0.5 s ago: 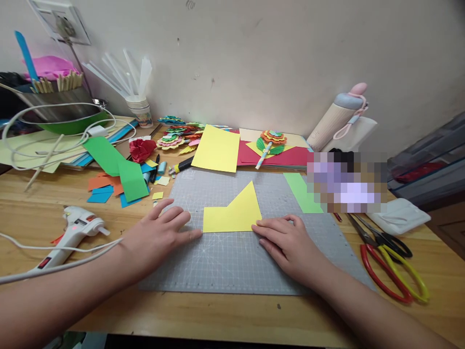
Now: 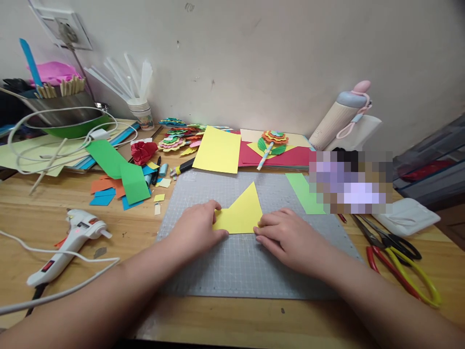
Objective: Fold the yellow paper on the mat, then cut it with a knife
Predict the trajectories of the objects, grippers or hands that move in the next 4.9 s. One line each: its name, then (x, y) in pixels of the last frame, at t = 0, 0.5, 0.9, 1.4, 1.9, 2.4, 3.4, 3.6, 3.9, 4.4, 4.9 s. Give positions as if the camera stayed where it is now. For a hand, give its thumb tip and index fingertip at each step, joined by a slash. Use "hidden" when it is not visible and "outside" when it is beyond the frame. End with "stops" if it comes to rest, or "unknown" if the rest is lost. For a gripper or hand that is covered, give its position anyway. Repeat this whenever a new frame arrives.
yellow paper sheet: (241, 214) (247, 197) (246, 255) (246, 233) (246, 233) (246, 235) (244, 223) (243, 224) (242, 224) (239, 221) (228, 214)
left hand: (225, 230)/(220, 214) (222, 204)/(219, 204) (210, 207)/(204, 188) (234, 228)/(240, 219) (233, 220)/(242, 205) (233, 220)/(241, 205) (233, 216)/(238, 205) (233, 216)/(237, 200) stops
right hand: (259, 235)/(258, 243) (297, 201)/(271, 189) (263, 239)/(264, 242) (259, 204)/(258, 199) (261, 202)/(257, 199) (262, 203)/(260, 201) (259, 201)/(265, 200) (259, 203)/(261, 203) (260, 205)/(262, 204) (263, 215)/(270, 216) (265, 220)/(274, 223)

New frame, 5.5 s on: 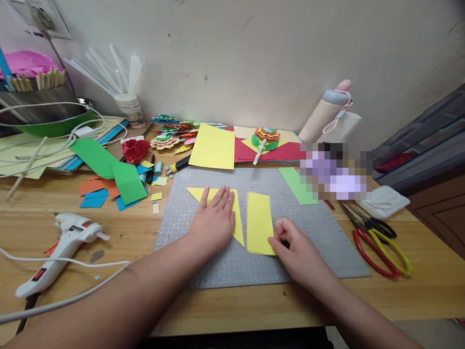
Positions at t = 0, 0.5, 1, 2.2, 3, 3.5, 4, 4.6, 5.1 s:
yellow paper sheet: (230, 210) (214, 199) (216, 204) (239, 211) (242, 209) (236, 231) (236, 221) (236, 220) (227, 220)
yellow paper strip: (260, 224) (254, 197) hidden (156, 149) stops
left hand: (234, 210)/(235, 194) (240, 211)/(239, 178) unknown
right hand: (271, 237)/(281, 240) (273, 215)/(275, 223) (220, 212)/(223, 197) (244, 210)/(244, 215) (258, 197)/(259, 181) (263, 282)/(240, 241) (251, 214)/(260, 224) (251, 210)/(247, 210) (246, 233)/(233, 223)

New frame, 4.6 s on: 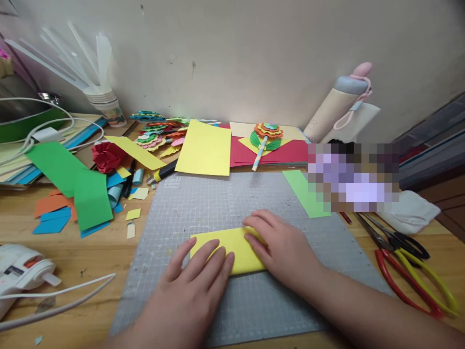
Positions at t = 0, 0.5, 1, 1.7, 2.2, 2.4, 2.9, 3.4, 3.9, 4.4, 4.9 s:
yellow paper sheet: (231, 250) (221, 252) (223, 256) (222, 261) stops
left hand: (223, 286)/(234, 262) (204, 285)/(212, 262) (209, 287)/(219, 268) (203, 290)/(208, 273) unknown
right hand: (251, 232)/(245, 230) (245, 265)/(228, 249) (259, 268)/(234, 252) (267, 274)/(226, 257) (264, 272)/(226, 257) (261, 270)/(226, 257) (260, 269)/(225, 256) (263, 273)/(226, 257) (263, 274)/(226, 258) (263, 268)/(226, 256) (263, 269)/(226, 257)

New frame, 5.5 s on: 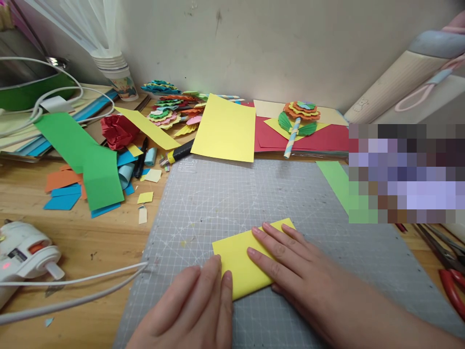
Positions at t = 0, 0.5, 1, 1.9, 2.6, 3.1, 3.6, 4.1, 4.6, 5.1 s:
yellow paper sheet: (246, 260) (245, 259) (246, 260) (253, 260) (255, 263) (267, 259) (267, 264) (267, 263) (264, 259) (261, 264)
right hand: (295, 276)/(248, 256) (293, 274)/(248, 256) (290, 273)/(248, 256) (286, 272)/(258, 247) (272, 294)/(256, 256) (295, 313)/(268, 282) (354, 316)/(318, 286) outside/(258, 326) outside (274, 329)/(259, 314)

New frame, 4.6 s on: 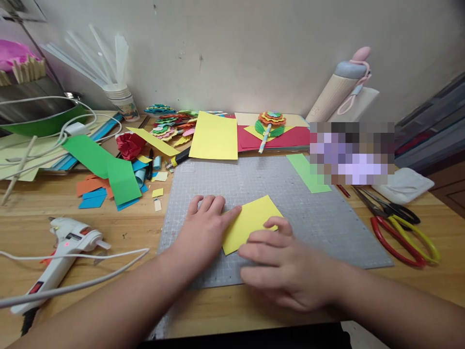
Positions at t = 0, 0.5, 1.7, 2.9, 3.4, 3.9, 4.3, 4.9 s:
yellow paper sheet: (249, 223) (246, 224) (243, 225) (239, 213) (240, 212) (237, 215) stops
left hand: (225, 221)/(240, 210) (224, 220)/(239, 212) (220, 216)/(239, 210) (247, 236)/(260, 224) (239, 241)/(248, 233) (220, 251)/(234, 242) (205, 249)/(226, 247) (199, 256)/(217, 252)
right hand: (256, 283)/(247, 277) (256, 257)/(248, 254) (267, 229)/(250, 225) (264, 216)/(241, 205) stops

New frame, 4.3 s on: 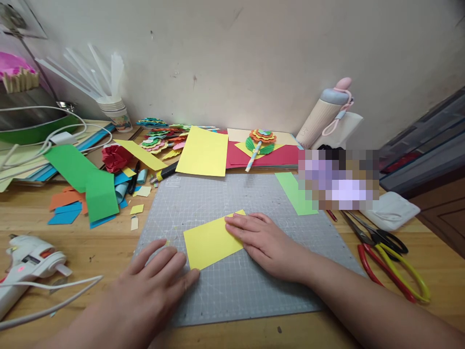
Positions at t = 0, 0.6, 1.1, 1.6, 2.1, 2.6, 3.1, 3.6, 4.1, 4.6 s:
yellow paper sheet: (217, 239) (216, 240) (221, 239) (225, 236) (235, 240) (233, 254) (231, 238) (228, 237) (226, 238) (223, 241)
left hand: (177, 281)/(200, 279) (169, 289)/(191, 284) (222, 259)/(217, 223) (212, 234)/(211, 240) (203, 237)/(209, 246) (233, 302)/(235, 284) (217, 247)/(211, 258) (216, 239)/(217, 232) (217, 256)/(220, 247) (200, 264)/(211, 255)
right hand: (246, 241)/(223, 228) (245, 242)/(223, 229) (245, 242)/(223, 228) (251, 233)/(244, 202) (258, 241)/(249, 243) (252, 279)/(247, 278) (238, 287)/(220, 259) (227, 295)/(218, 247) (229, 285)/(223, 244) (231, 282)/(222, 243)

